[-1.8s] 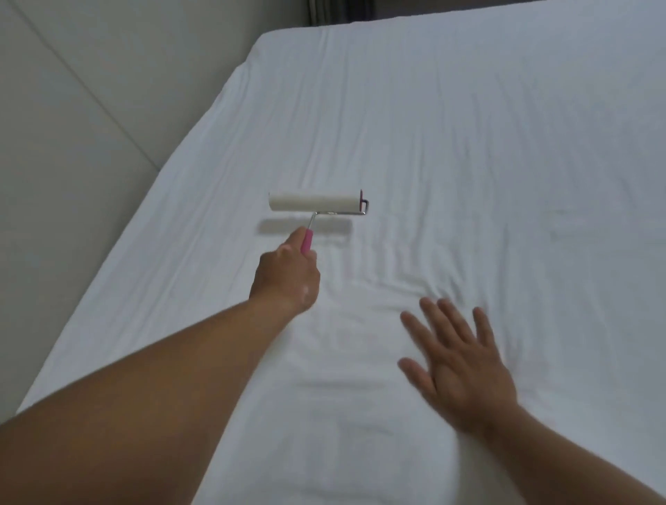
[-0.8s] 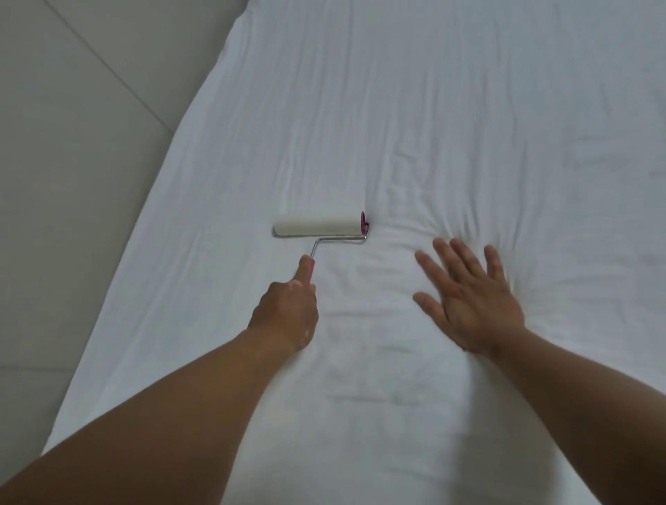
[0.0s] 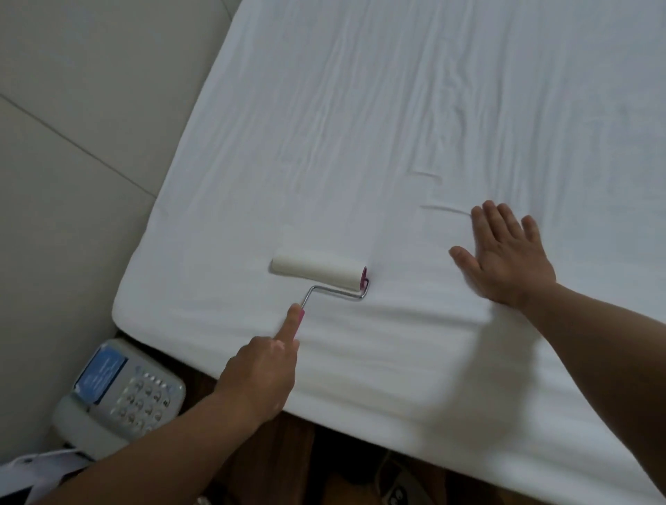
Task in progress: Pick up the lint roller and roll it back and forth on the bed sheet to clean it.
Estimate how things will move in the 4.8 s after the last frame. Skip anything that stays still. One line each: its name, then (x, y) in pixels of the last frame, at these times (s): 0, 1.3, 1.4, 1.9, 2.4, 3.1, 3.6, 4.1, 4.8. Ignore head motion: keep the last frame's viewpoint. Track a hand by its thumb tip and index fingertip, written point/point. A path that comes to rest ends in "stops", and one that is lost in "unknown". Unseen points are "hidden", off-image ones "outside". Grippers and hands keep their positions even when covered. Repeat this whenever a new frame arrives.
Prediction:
lint roller with pink handle: (318, 272) outside outside (475, 10) (466, 68) (436, 206) (406, 357) (417, 391) outside
left hand: (280, 352)/(289, 320) (467, 33)/(462, 37) (471, 17)/(463, 19) (461, 52)/(453, 44) (447, 116)/(443, 95) (407, 279)/(403, 256) (378, 462)/(372, 397) outside/(400, 456) (570, 21)/(558, 26)
right hand: (458, 246)/(482, 209) (538, 138)/(549, 113) (535, 145)/(549, 118) (532, 149)/(546, 119) (538, 147)/(553, 118) (567, 244)/(584, 205) (575, 282)/(596, 242) (588, 296)/(602, 263) (661, 175)/(663, 140)

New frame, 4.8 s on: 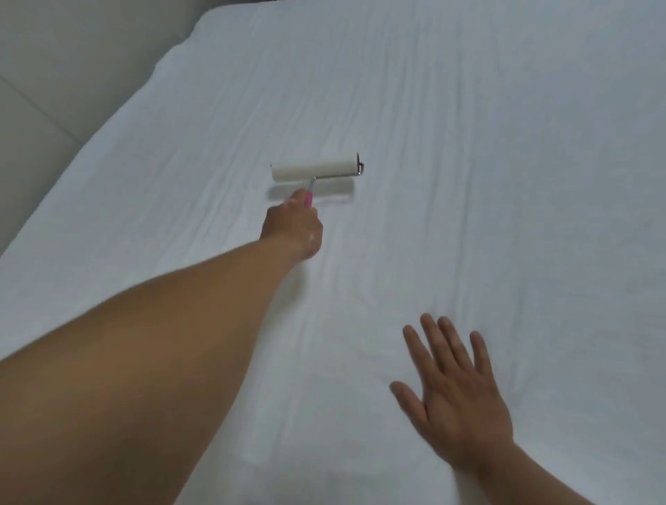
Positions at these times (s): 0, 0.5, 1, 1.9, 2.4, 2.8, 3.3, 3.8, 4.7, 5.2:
lint roller with pink handle: (315, 169) (331, 195) (301, 304) outside outside (428, 293) (453, 181) (438, 254) outside outside
left hand: (305, 208)/(306, 206) (312, 261)/(320, 240) (252, 404)/(274, 372) outside outside (408, 371)/(402, 327) (425, 236)/(425, 217) (410, 312)/(410, 277) outside outside
right hand: (400, 382)/(414, 331) (401, 379)/(414, 329) (403, 390)/(421, 337) outside outside (555, 489)/(549, 418) (541, 474)/(539, 409) (545, 471)/(540, 409) outside outside

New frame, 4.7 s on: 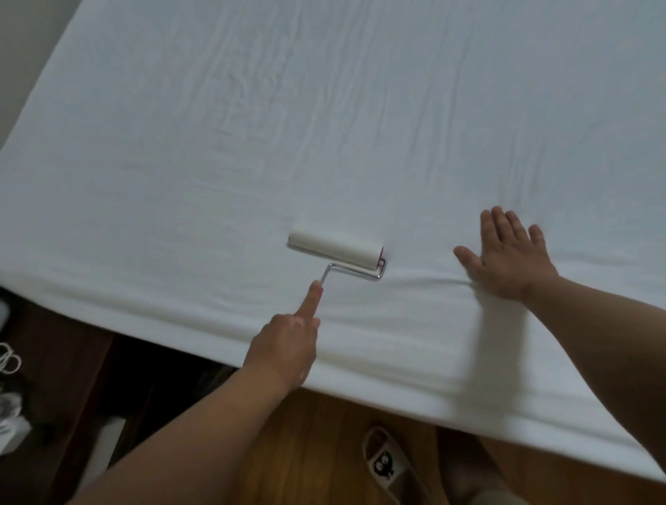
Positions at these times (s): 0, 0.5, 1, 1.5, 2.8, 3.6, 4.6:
lint roller with pink handle: (335, 248) (300, 367) (465, 155) outside (472, 237) (534, 363) outside
left hand: (311, 318)/(311, 282) (271, 453)/(265, 400) (447, 222)/(445, 186) (501, 35)/(501, 37) (439, 321)/(443, 279) (557, 497)/(539, 429) (504, 91)/(494, 61)
right hand: (462, 246)/(489, 213) (460, 280)/(490, 243) (530, 210)/(535, 196) (578, 186)/(592, 153) (604, 255)/(626, 222) (618, 309)/(640, 273) outside/(657, 66)

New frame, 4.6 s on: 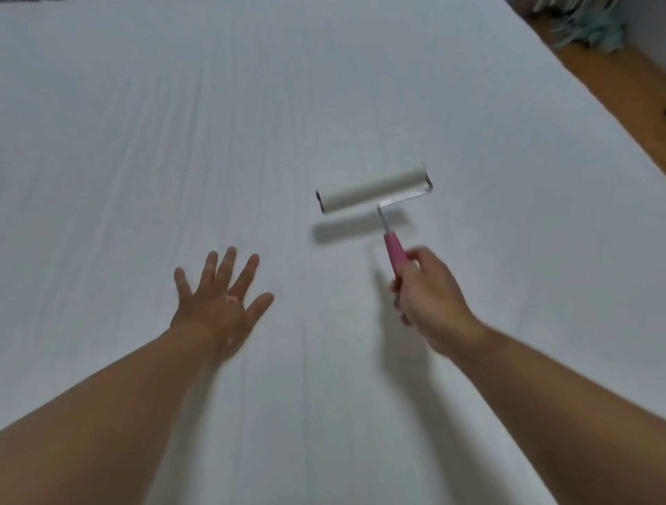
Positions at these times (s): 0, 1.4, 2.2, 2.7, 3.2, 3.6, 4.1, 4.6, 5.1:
lint roller with pink handle: (373, 188) outside outside (505, 220) (454, 170) (493, 264) (585, 496) outside outside
left hand: (263, 290)/(248, 251) (314, 489)/(300, 427) outside (405, 271)/(379, 238) (398, 272)/(375, 241) (408, 284)/(382, 251) (480, 474)/(448, 407) outside (516, 406)/(487, 359)
right hand: (399, 257)/(392, 267) outside unknown

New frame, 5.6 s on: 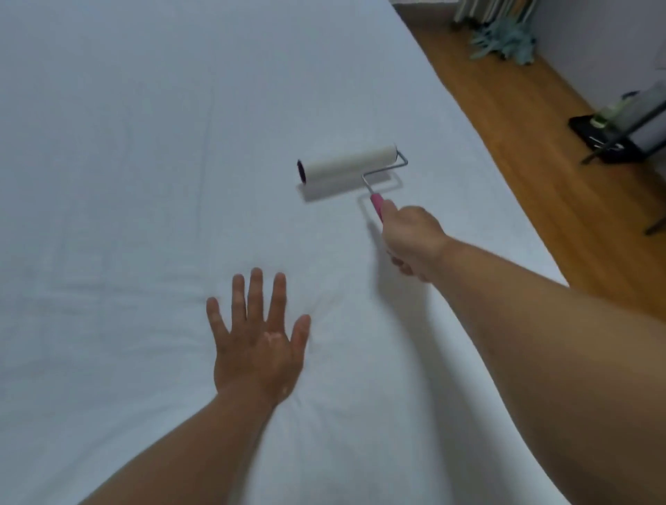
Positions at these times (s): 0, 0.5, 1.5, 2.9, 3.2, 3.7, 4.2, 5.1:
lint roller with pink handle: (349, 165) (384, 249) outside (477, 121) (473, 174) (568, 366) outside outside
left hand: (298, 317)/(273, 277) (299, 318)/(273, 278) outside (424, 283)/(393, 244) (421, 282)/(391, 244) (469, 376)/(431, 319) outside outside
right hand: (383, 196)/(384, 234) (408, 289)/(415, 340) outside (496, 147)/(501, 179) (492, 204)/(498, 235) (665, 477)/(625, 427) outside outside

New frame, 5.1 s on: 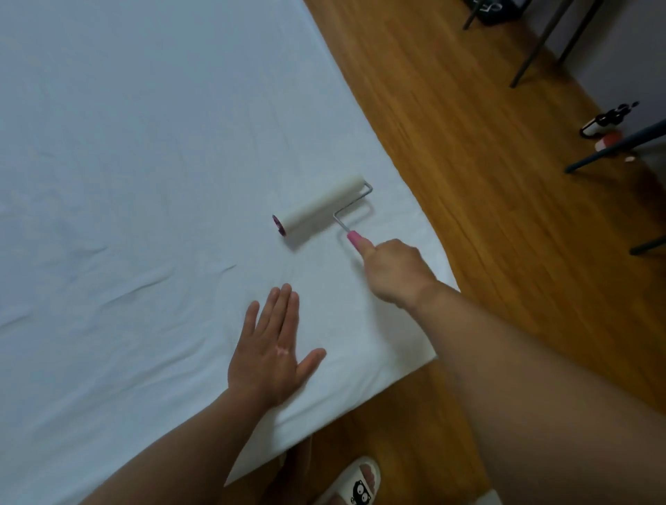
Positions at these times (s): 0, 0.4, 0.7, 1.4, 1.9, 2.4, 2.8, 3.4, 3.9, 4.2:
lint roller with pink handle: (321, 204) (399, 328) (429, 361) outside outside outside outside outside outside outside
left hand: (318, 346)/(290, 297) (321, 362)/(286, 312) (321, 363)/(288, 316) outside/(615, 365) outside/(646, 51) outside outside outside outside outside
right hand: (383, 252)/(366, 209) (445, 376)/(451, 423) (479, 413)/(481, 459) outside outside outside outside outside outside outside

